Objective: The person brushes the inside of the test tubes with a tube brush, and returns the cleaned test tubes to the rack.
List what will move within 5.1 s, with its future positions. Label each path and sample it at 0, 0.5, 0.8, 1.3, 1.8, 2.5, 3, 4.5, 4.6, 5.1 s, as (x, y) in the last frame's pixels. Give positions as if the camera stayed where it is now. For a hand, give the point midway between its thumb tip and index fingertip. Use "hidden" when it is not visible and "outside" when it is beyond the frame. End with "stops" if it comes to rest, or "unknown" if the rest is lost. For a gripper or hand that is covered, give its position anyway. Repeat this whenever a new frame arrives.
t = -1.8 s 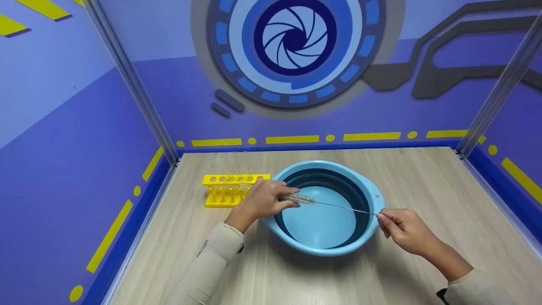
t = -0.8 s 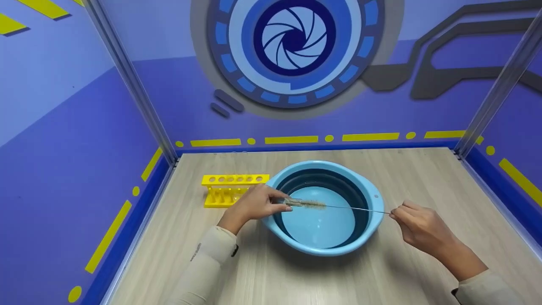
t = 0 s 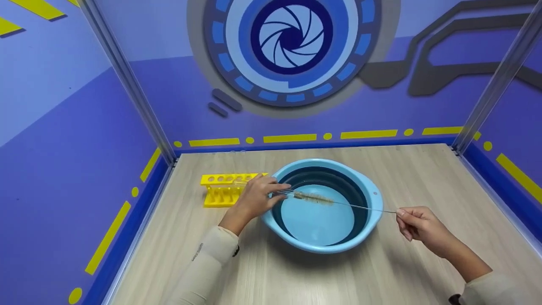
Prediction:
clear glass test tube: (261, 188) (263, 192) (275, 194) (296, 201) (296, 201) (279, 199) (267, 201) (241, 179) (243, 172) (251, 158)
wire tube brush: (347, 204) (344, 205) (328, 207) (314, 206) (310, 206) (316, 205) (330, 211) (343, 210) stops
left hand: (293, 194) (295, 196) (301, 200) (323, 209) (325, 209) (304, 208) (297, 210) (261, 173) (260, 166) (257, 151)
right hand: (403, 224) (394, 224) (378, 225) (355, 227) (347, 225) (366, 215) (380, 220) (383, 220) (379, 219) (378, 221)

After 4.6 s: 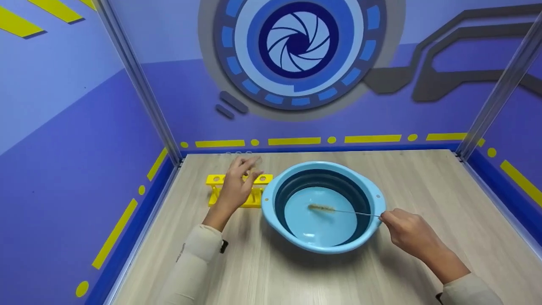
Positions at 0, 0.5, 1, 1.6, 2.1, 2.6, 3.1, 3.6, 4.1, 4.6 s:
clear glass test tube: (248, 172) (256, 158) (257, 157) (257, 165) hidden hidden hidden hidden hidden hidden
wire tube brush: (346, 212) (344, 212) (345, 212) (344, 213) (340, 208) (337, 205) (336, 205) stops
left hand: (265, 167) (262, 152) (265, 150) (270, 156) stops
right hand: (382, 221) (381, 223) (381, 225) (380, 224) (376, 217) (372, 214) (372, 216) (373, 216) (375, 213) (375, 210)

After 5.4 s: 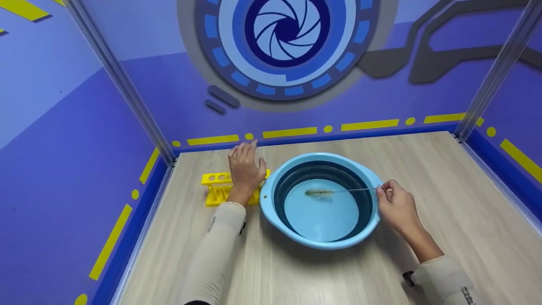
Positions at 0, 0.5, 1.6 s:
right hand: (381, 192) (383, 179) (384, 177)

